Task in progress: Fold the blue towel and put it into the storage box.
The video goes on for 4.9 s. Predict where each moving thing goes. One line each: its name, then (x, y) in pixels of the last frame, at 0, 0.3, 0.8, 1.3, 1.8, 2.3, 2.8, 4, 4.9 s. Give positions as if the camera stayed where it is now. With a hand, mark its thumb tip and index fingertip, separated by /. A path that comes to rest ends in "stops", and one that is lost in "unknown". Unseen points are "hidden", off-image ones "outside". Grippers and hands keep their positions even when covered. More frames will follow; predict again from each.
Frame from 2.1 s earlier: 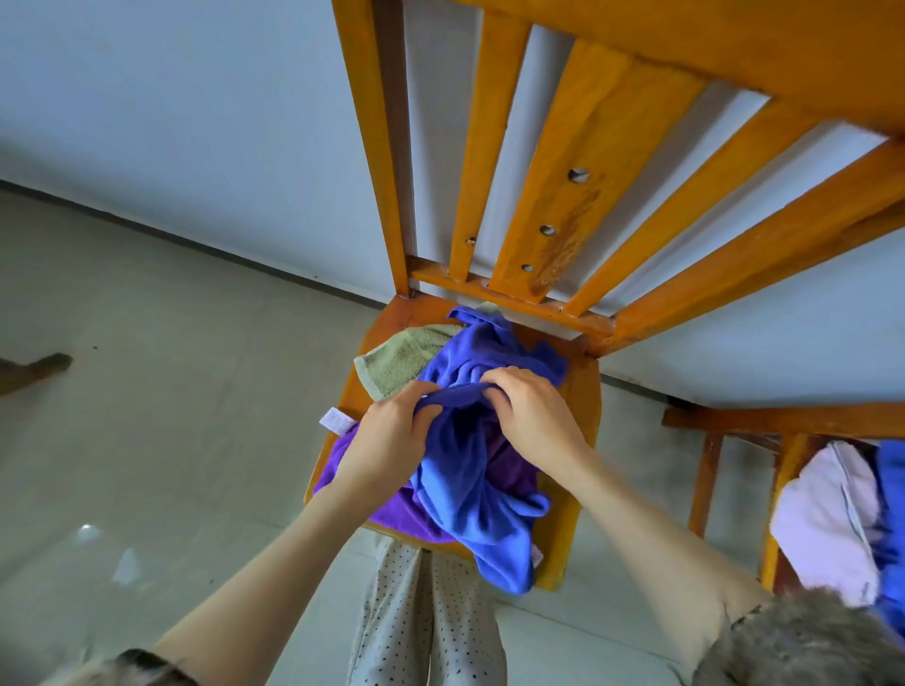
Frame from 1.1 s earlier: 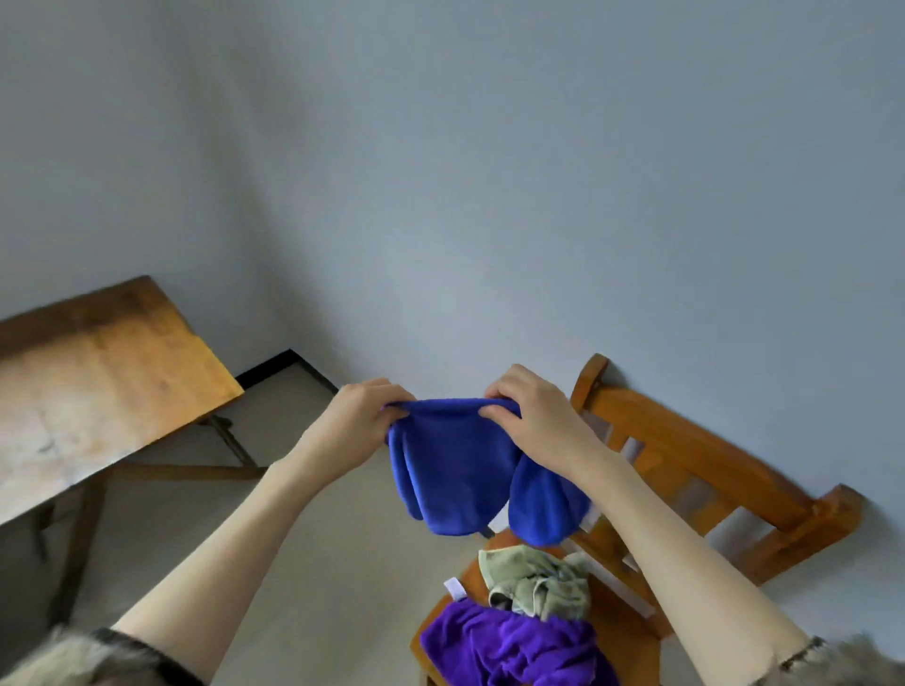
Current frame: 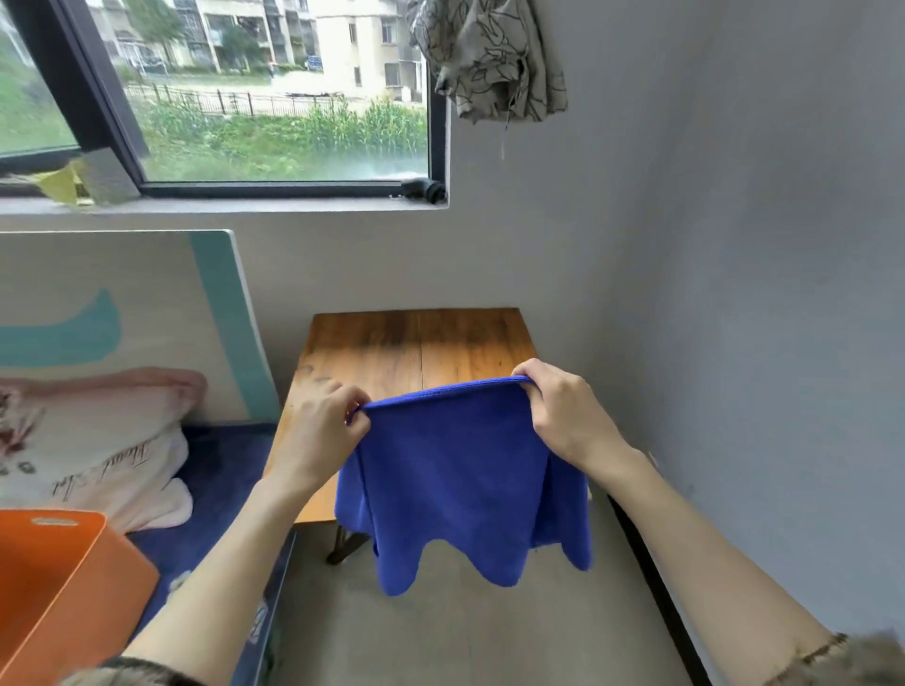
blue towel: (457, 471) (446, 393) (419, 367) (413, 370) (417, 380) (404, 392) (415, 382) (379, 393) (415, 391)
left hand: (353, 417)/(363, 414) (342, 371)/(347, 366) (364, 337)/(361, 344) (363, 325)/(364, 330) (372, 333)/(375, 334) (359, 401)/(351, 386) (323, 377)/(327, 377) (348, 392)/(347, 376) (466, 385)/(462, 379)
right hand: (529, 379)/(514, 384) (537, 341)/(514, 341) (527, 328)/(518, 325) (482, 317)/(482, 324) (471, 324)/(472, 329) (404, 368)/(405, 360) (383, 396)/(387, 383) (384, 392)/(390, 374) (529, 370)/(530, 372)

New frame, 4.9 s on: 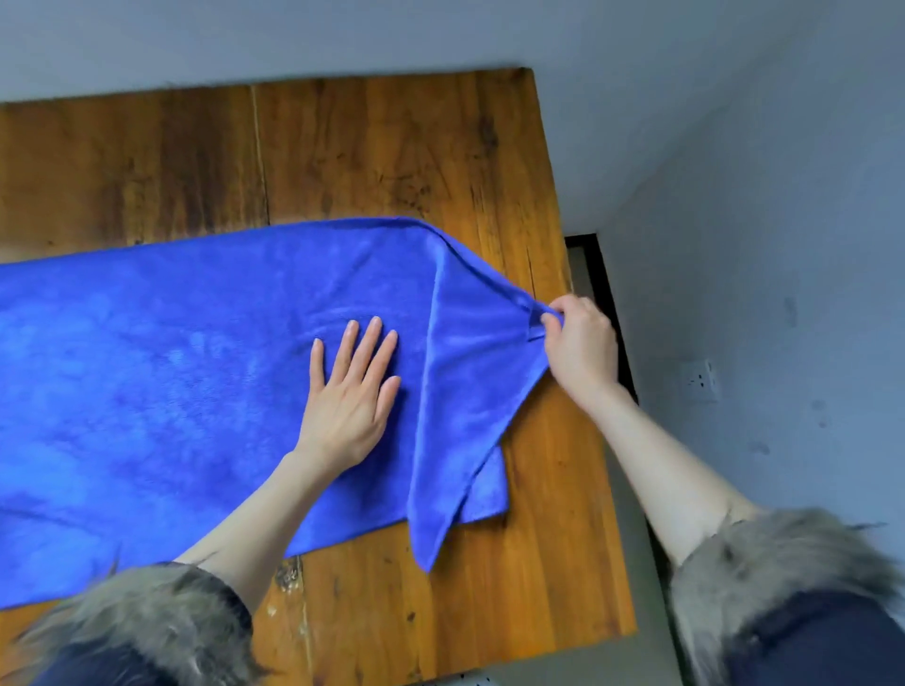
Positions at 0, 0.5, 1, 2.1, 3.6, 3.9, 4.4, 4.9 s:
blue towel: (269, 396) (309, 387) (336, 363) (304, 382) (265, 391) (245, 394) (125, 424) outside
left hand: (393, 378)/(387, 333) (420, 344)/(420, 303) (474, 306)/(473, 262) (474, 373)/(481, 383) (439, 398)/(437, 402) (442, 437)/(435, 444) (292, 463)/(269, 479) outside
right hand: (551, 311)/(551, 308) (572, 269)/(602, 249) (583, 209)/(593, 235) (540, 414)/(551, 407) (466, 262)/(432, 234) (440, 259)/(426, 238) (320, 258)/(325, 258) outside

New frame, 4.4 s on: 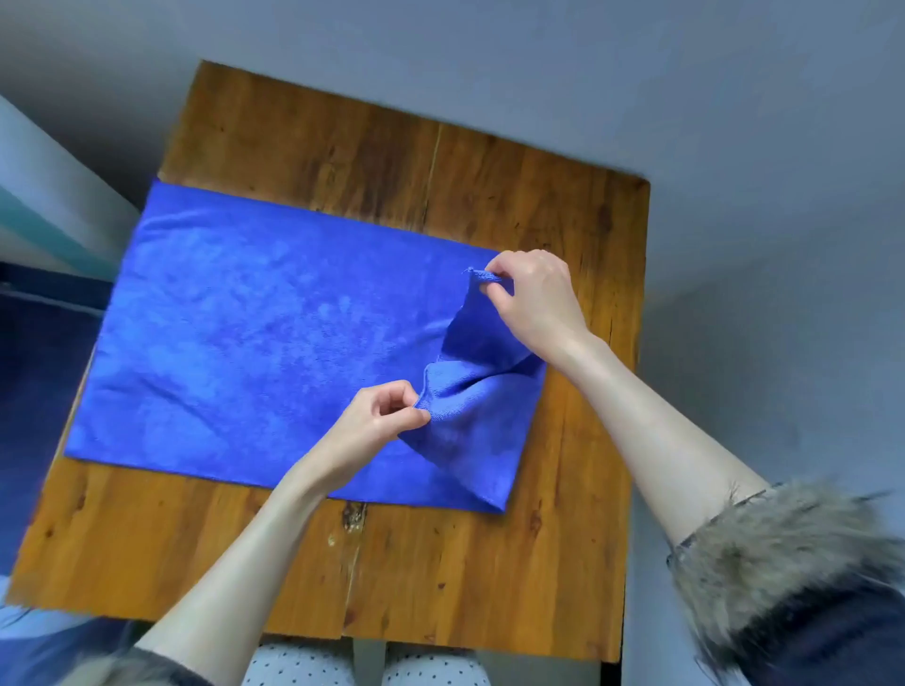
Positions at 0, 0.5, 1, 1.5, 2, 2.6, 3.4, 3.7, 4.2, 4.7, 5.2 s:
blue towel: (318, 347) (185, 350) (209, 359) (239, 346) (297, 364) (383, 409) (399, 409) (399, 411) (392, 409) (379, 381) (300, 111)
left hand: (433, 415)/(411, 422) (88, 400)/(22, 403) (59, 409)/(63, 413) (70, 397)/(80, 401) (130, 341)/(138, 339) (272, 292)/(276, 291) (270, 295)/(262, 293) (280, 300)/(268, 297) (271, 284)/(258, 285) (220, 221)/(210, 231) outside
right hand: (489, 273)/(487, 273) (211, 182)/(216, 188) (164, 193)/(178, 206) (205, 250)/(208, 240) (311, 273)/(320, 245) (453, 339)/(468, 359) (477, 310)/(483, 305) (476, 323)/(485, 313) (468, 332)/(476, 329) (548, 273)/(555, 287) (869, 74)/(890, 99)

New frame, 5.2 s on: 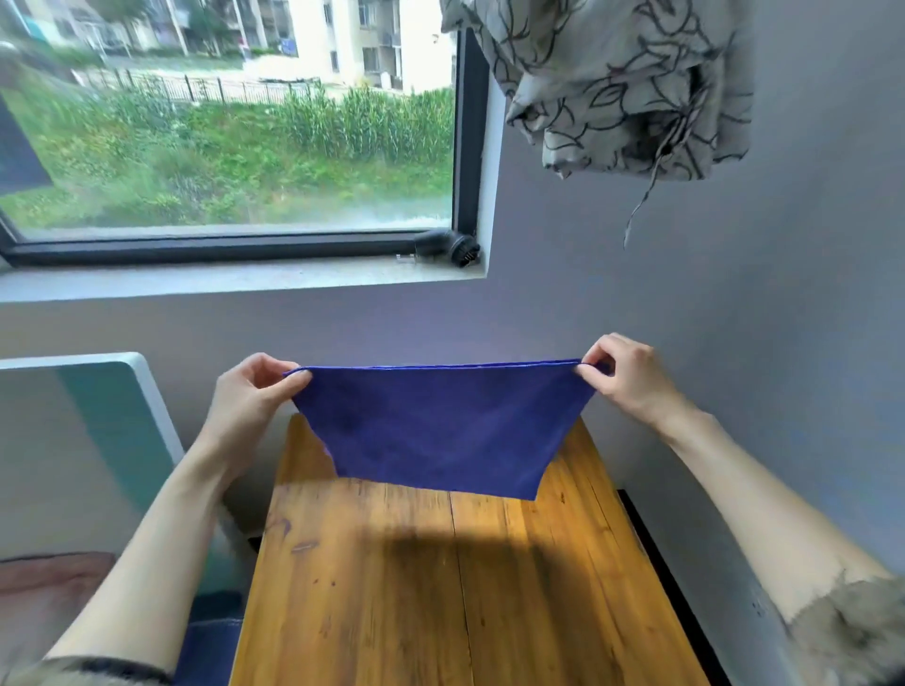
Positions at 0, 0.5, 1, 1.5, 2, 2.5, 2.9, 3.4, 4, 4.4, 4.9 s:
blue towel: (441, 424) (448, 454) (442, 436) (442, 441) (431, 390) (443, 464) (461, 610) (458, 581) stops
left hand: (307, 374)/(299, 377) (275, 362)/(262, 359) (256, 367)/(246, 360) (282, 380)/(290, 378) (302, 353)/(312, 341) (326, 490)/(337, 487) (339, 685)/outside (352, 570)/(358, 573) (360, 526)/(365, 525) (361, 523)/(357, 523) (437, 564)/(429, 534)
right hand: (581, 368)/(589, 373) (592, 322)/(591, 321) (591, 332)/(585, 323) (572, 336)/(563, 335) (547, 319)/(539, 316) (565, 438)/(556, 432) (594, 628)/(584, 630) (559, 539)/(553, 540) (542, 507)/(537, 507) (539, 512)/(537, 511) (468, 559)/(473, 529)

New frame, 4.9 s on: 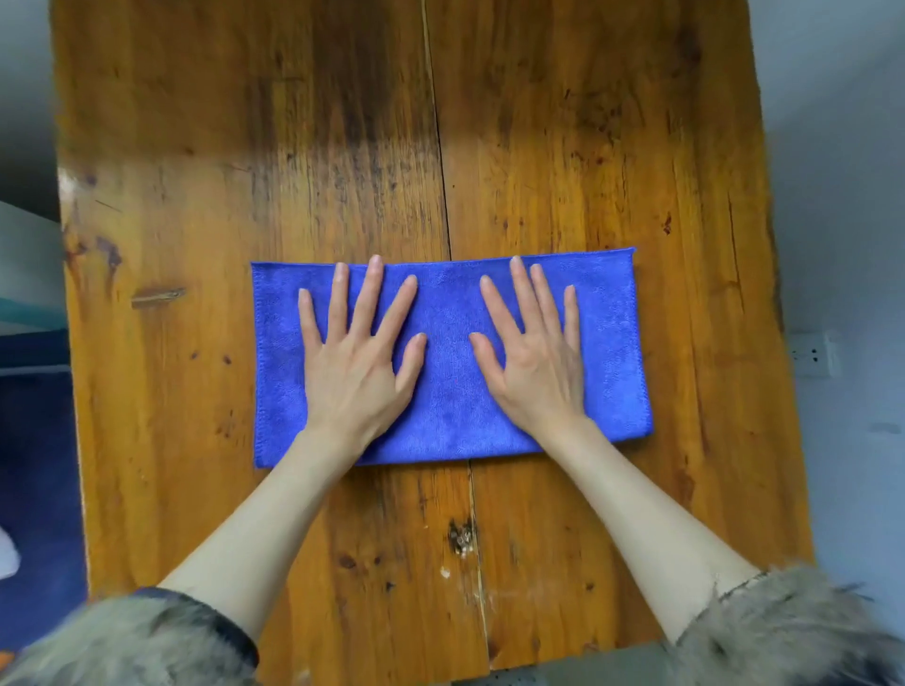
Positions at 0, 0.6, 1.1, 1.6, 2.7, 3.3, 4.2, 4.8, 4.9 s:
blue towel: (450, 359) (450, 359) (458, 356) (456, 360) (582, 355) (560, 355) (555, 348) stops
left hand: (419, 339)/(406, 285) (337, 346)/(322, 290) (273, 353)/(261, 358) (277, 365)/(267, 351) (585, 349)/(590, 294) (635, 358)/(638, 326) (562, 339)/(542, 280) (559, 364)/(550, 310) (549, 372)/(542, 319)
right hand: (477, 334)/(489, 281) (554, 320)/(575, 267) (405, 385)/(415, 328) (404, 385)/(414, 329) (654, 427)/(637, 406) (664, 411)/(636, 401) (625, 292)/(628, 294) (585, 367)/(585, 311) (583, 367)/(582, 310)

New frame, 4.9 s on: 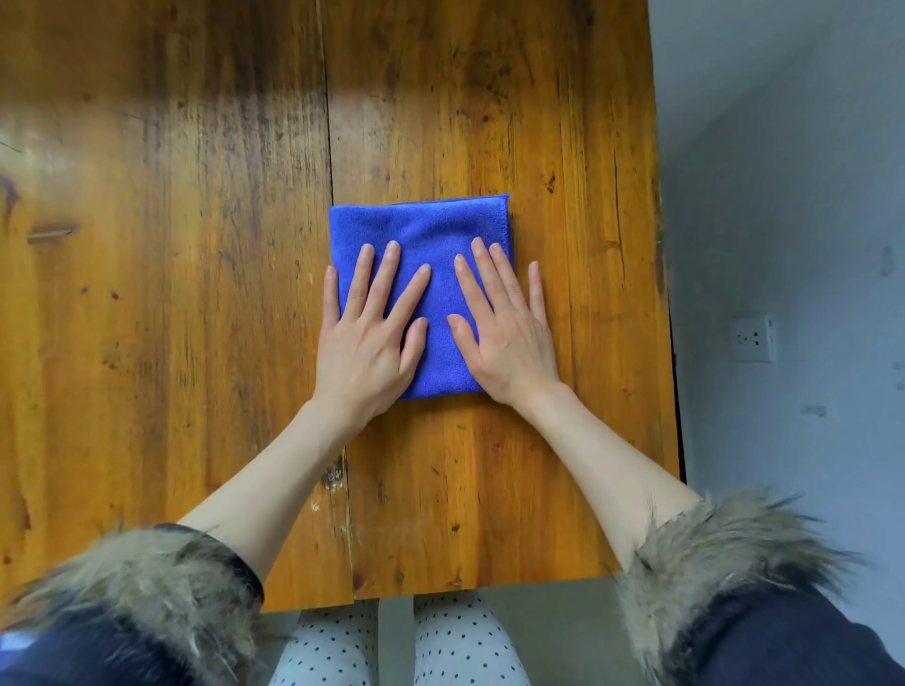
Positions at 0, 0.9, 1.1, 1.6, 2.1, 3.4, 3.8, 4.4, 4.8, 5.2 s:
blue towel: (424, 297) (426, 303) (429, 306) (343, 368) outside outside outside outside stops
left hand: (420, 319)/(419, 270) (361, 322)/(345, 262) (363, 327)/(350, 267) (266, 411)/(234, 339) outside outside outside outside outside outside
right hand: (455, 317)/(461, 263) (481, 293)/(488, 300) (492, 283)/(488, 288) (406, 324)/(400, 315) outside outside outside outside outside outside

